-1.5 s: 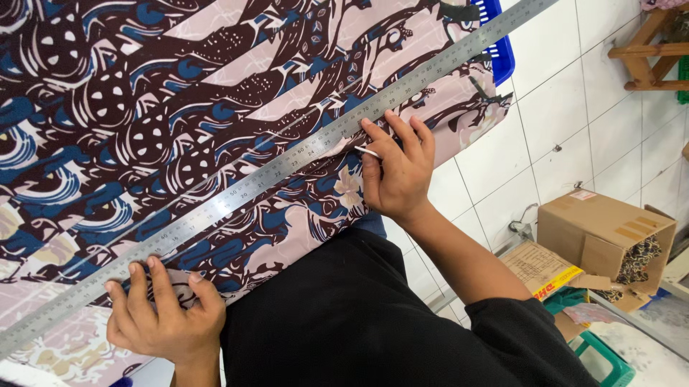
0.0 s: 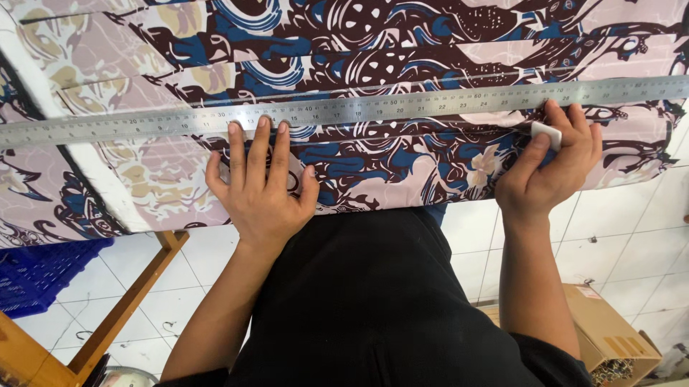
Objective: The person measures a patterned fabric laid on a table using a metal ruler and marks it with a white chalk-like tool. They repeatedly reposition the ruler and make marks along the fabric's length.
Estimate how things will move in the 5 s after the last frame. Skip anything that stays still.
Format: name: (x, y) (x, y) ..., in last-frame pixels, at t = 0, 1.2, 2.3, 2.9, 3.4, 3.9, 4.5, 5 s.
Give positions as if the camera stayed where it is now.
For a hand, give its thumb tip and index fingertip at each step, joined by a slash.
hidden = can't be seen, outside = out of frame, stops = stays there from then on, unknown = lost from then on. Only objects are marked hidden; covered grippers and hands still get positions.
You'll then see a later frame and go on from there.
long metal ruler: (398, 106) (403, 102) (386, 107) (387, 107) (403, 104) (412, 101) (393, 106) (389, 108)
left hand: (307, 164)/(282, 126) (311, 163)/(280, 122) (311, 166)/(280, 123) (312, 167)/(283, 122) (310, 173)/(278, 124) (312, 166)/(281, 119) (319, 167)/(288, 120) (375, 174)/(356, 117)
right hand: (543, 133)/(551, 113) (550, 131)/(553, 117) (546, 132)/(549, 112) (546, 133)/(554, 111) (546, 129)/(555, 115) (550, 126)/(557, 112) (556, 131)/(559, 115) (556, 132)/(557, 122)

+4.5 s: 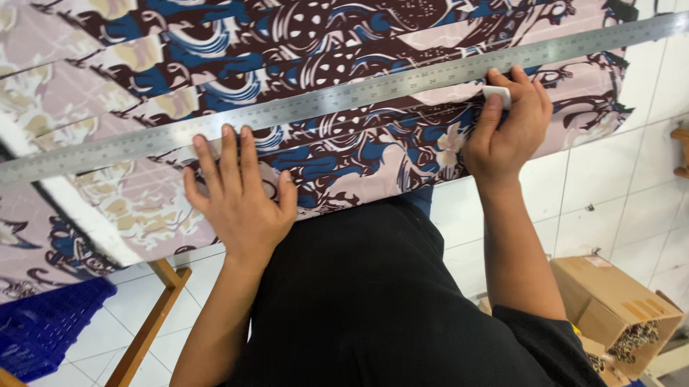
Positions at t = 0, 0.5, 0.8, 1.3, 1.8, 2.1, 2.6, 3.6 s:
long metal ruler: (338, 99) (335, 101) (345, 100) (331, 98) (327, 102) (328, 101) (330, 103) (321, 101)
white tailor's chalk: (496, 96) (495, 96) (497, 97) (443, 88) (384, 77) (496, 56) (609, 30) (578, 27)
left hand: (282, 170)/(243, 131) (335, 167)/(303, 115) (370, 157)/(353, 103) (367, 157)/(344, 111) (361, 152)/(343, 105) (357, 153)/(339, 107) (354, 154)/(335, 109) (350, 152)/(330, 108)
right hand: (495, 93)/(495, 79) (496, 95)/(495, 86) (497, 97)/(497, 81) (329, 98)/(320, 76) (400, 78)/(393, 70) (518, 55)/(511, 53) (621, 38)/(616, 37) (566, 36)/(586, 10)

